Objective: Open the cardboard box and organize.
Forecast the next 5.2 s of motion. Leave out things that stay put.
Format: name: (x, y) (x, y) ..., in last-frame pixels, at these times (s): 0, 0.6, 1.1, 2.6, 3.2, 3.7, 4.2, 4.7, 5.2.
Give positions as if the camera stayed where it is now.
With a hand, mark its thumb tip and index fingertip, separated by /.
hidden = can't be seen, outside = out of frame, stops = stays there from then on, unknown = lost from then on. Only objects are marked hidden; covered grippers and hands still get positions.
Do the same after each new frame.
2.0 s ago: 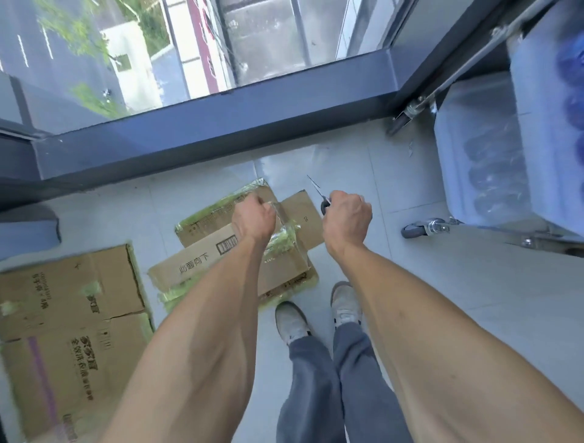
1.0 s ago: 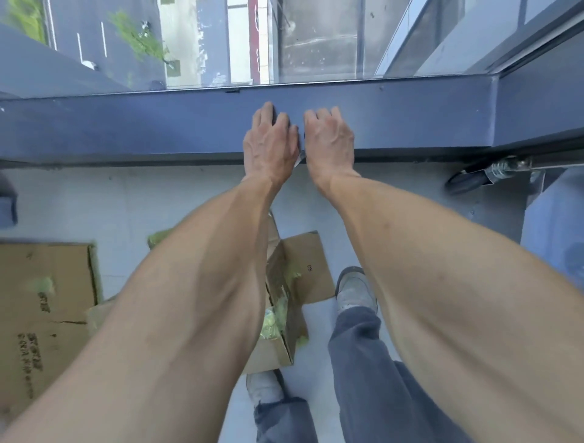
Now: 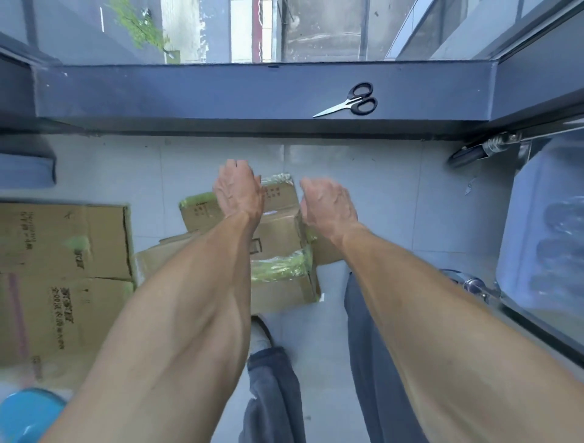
CLEAR cardboard box: (255, 248) (233, 264) (228, 268) (226, 233) (211, 242) (201, 250) (212, 258) (209, 271) (218, 263)
left hand: (253, 174)/(248, 182) (151, 284)/(156, 285) (161, 310)/(161, 293) (228, 310)/(220, 302) (184, 296)/(175, 295) (179, 313)/(174, 314) (187, 340)/(193, 317) (198, 359)/(199, 347) (190, 343)/(182, 342)
right hand: (313, 196)/(309, 198) (226, 302)/(230, 286) (236, 313)/(225, 308) (236, 302)/(231, 297) (212, 353)/(213, 346) (265, 256)/(257, 252) (277, 266)/(270, 264) (246, 280)/(259, 266) (225, 309)/(220, 295)

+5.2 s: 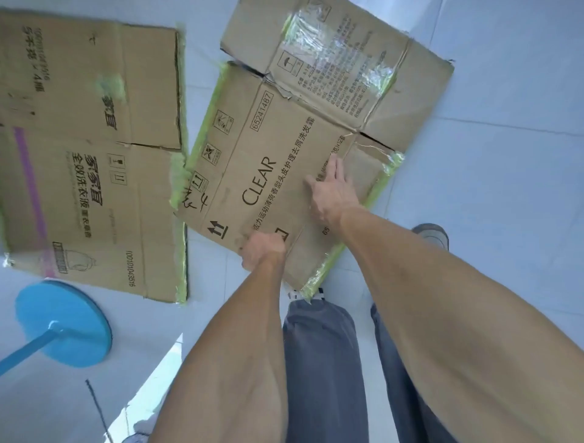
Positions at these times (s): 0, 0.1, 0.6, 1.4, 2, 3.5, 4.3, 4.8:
CLEAR cardboard box: (306, 142) (303, 142) (271, 152) (49, 205) (92, 182) outside outside (26, 135)
flattened cardboard box with purple stripe: (91, 153) (91, 153) (91, 153) (91, 153) (91, 153) outside outside outside
left hand: (267, 239)/(253, 240) (249, 241)/(235, 248) (225, 261)/(215, 252) (90, 299)/(82, 293) (95, 259)/(107, 287) (16, 314)/(18, 344) outside (52, 232)/(48, 253)
right hand: (325, 197)/(315, 180) (323, 201)/(311, 176) (313, 197)/(294, 166) (98, 189)/(95, 169) (88, 135)/(77, 80) outside outside outside

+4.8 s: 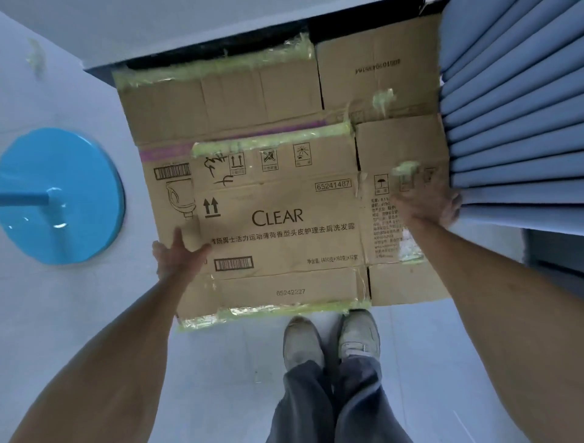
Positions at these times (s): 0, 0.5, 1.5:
left hand: (210, 241)/(177, 226) (268, 237)/(238, 211) (280, 249)/(244, 210)
right hand: (388, 189)/(445, 171) (314, 247)/(332, 187) (337, 239)/(326, 191)

